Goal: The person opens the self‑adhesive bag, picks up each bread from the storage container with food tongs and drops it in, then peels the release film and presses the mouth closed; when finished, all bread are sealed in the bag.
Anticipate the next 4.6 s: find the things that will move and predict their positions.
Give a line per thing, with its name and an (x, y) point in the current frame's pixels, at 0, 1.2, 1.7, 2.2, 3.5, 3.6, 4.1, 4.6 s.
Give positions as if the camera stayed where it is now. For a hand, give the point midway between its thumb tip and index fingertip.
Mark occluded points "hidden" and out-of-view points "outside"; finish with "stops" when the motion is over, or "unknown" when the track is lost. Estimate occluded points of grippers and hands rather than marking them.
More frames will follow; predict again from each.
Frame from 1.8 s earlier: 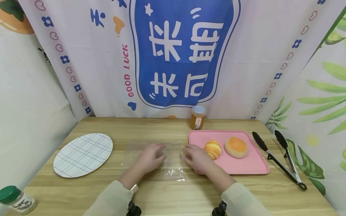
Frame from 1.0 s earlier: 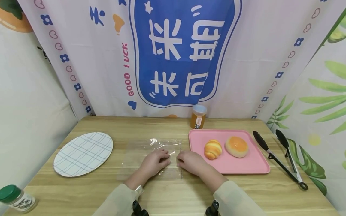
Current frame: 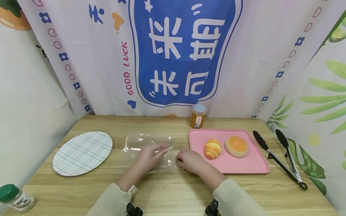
round bread bun: (236, 146) (236, 146) (236, 146) (236, 146) (236, 146) (236, 146) (235, 145) (231, 141)
black and steel food tongs: (282, 159) (282, 159) (282, 159) (282, 159) (266, 155) (263, 156) (258, 157) (252, 153)
right hand: (172, 163) (173, 159) (204, 145) (269, 145) (265, 155) (261, 158) (255, 159) (251, 157)

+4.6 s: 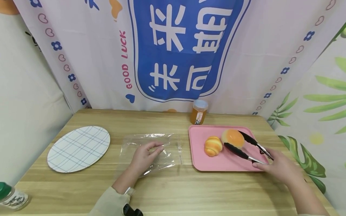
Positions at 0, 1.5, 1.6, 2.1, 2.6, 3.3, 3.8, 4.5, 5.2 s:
round bread bun: (233, 139) (169, 153) (169, 153) (168, 154) (167, 156) (154, 157) (144, 158) (140, 159) (140, 159)
black and steel food tongs: (255, 152) (193, 154) (193, 154) (192, 155) (190, 157) (184, 158) (177, 161) (173, 162) (174, 161)
left hand: (159, 146) (161, 150) (161, 150) (166, 150) (165, 152) (167, 154) (170, 155) (171, 155) (168, 154)
right hand: (253, 155) (190, 156) (190, 156) (189, 156) (187, 157) (179, 158) (174, 161) (168, 162) (170, 160)

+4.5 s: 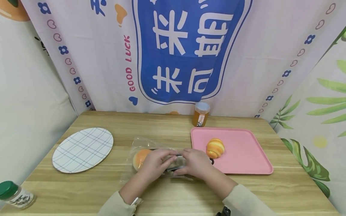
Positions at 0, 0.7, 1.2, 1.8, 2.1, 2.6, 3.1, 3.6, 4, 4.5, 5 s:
striped croissant: (215, 148) (215, 148) (215, 148) (215, 148) (215, 148) (215, 148) (214, 148) (203, 153) (190, 160) (181, 161) (184, 160)
black and steel food tongs: (175, 163) (176, 162) (190, 160) (215, 159) (228, 157) (239, 159) (239, 158) (229, 161) (218, 164) (207, 163) (211, 162)
right hand: (170, 163) (172, 161) (186, 160) (209, 159) (225, 158) (237, 159) (235, 160) (228, 163) (216, 164) (206, 163) (209, 162)

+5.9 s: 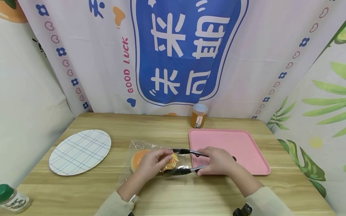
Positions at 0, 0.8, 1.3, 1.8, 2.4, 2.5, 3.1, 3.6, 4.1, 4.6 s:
round bread bun: (141, 161) (141, 161) (141, 161) (141, 161) (141, 161) (141, 161) (141, 161) (141, 161) (137, 164) (136, 168)
black and steel food tongs: (194, 161) (193, 163) (220, 162) (263, 154) (281, 153) (281, 154) (280, 153) (281, 157) stops
left hand: (168, 156) (168, 157) (168, 157) (168, 157) (168, 157) (168, 157) (168, 156) (167, 155) (163, 150) (162, 149)
right hand: (192, 162) (191, 163) (216, 162) (257, 152) (278, 152) (278, 152) (277, 150) (235, 146) (178, 169) (170, 166)

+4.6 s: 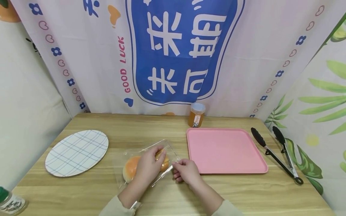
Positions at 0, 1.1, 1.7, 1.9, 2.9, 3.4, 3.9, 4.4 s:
clear plastic self-adhesive bag: (148, 165) (153, 165) (160, 156) (164, 152) (168, 151) (169, 156) (169, 155) (168, 159)
round bread bun: (134, 169) (142, 171) (155, 171) (160, 163) (168, 167) (169, 170) stops
striped croissant: (161, 161) (160, 159) (163, 148) (165, 149) (170, 151) (170, 155) (171, 154) (167, 157)
left hand: (160, 149) (153, 144) (142, 133) (148, 136) (140, 137) (140, 143) (142, 140) (148, 142)
right hand: (168, 165) (170, 162) (183, 145) (181, 143) (188, 133) (194, 140) (187, 131) (147, 140)

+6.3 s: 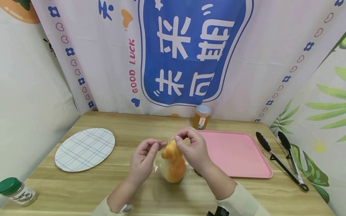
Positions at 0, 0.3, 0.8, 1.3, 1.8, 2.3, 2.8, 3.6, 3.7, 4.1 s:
clear plastic self-adhesive bag: (173, 159) (171, 159) (168, 163) (166, 162) stops
round bread bun: (174, 170) (172, 172) (165, 180) stops
striped croissant: (172, 151) (172, 151) (172, 164) (170, 161) (172, 161) (173, 161) (171, 161) stops
thin clear release film strip: (171, 140) (172, 138) (178, 137) (192, 134) (200, 135) (201, 135) (209, 135) (224, 138) (227, 139) (233, 140)
left hand: (155, 143) (153, 140) (149, 136) (146, 133) (149, 138) (151, 138) (148, 136) stops
right hand: (171, 138) (174, 138) (183, 137) (200, 133) (206, 133) (207, 133) (219, 133) (246, 136) (249, 137) (260, 139)

